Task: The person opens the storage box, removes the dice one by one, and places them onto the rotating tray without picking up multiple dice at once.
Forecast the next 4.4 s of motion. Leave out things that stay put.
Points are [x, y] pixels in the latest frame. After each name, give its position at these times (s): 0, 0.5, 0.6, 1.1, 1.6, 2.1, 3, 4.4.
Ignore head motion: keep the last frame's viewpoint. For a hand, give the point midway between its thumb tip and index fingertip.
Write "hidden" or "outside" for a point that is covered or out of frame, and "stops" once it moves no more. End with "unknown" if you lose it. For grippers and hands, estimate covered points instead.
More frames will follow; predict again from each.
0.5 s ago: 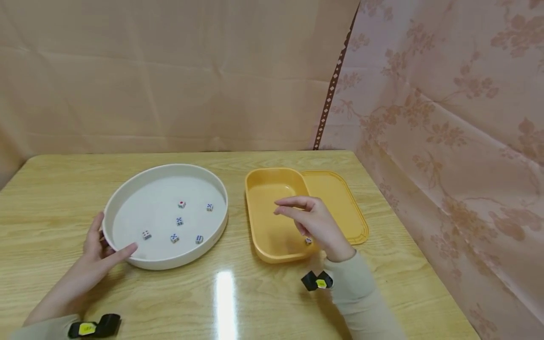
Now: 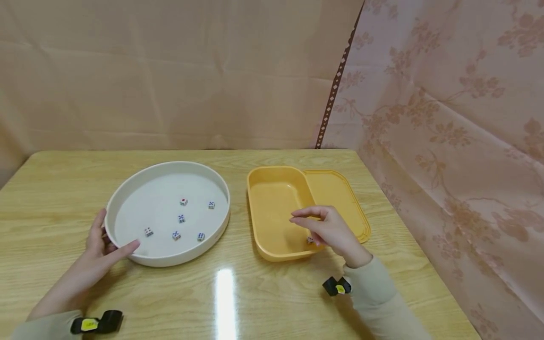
right hand: [294, 218] [302, 228] [303, 228] [301, 232] [302, 238] [308, 244] [314, 239] [306, 241]

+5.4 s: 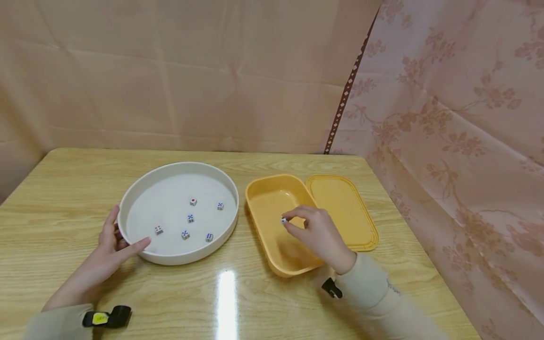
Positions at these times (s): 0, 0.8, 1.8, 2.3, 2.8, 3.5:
small white die: [284, 221] [256, 207] [232, 201] [214, 181] [179, 172] [163, 183]
right hand: [283, 222] [255, 209] [233, 202] [214, 182] [180, 174] [162, 184]

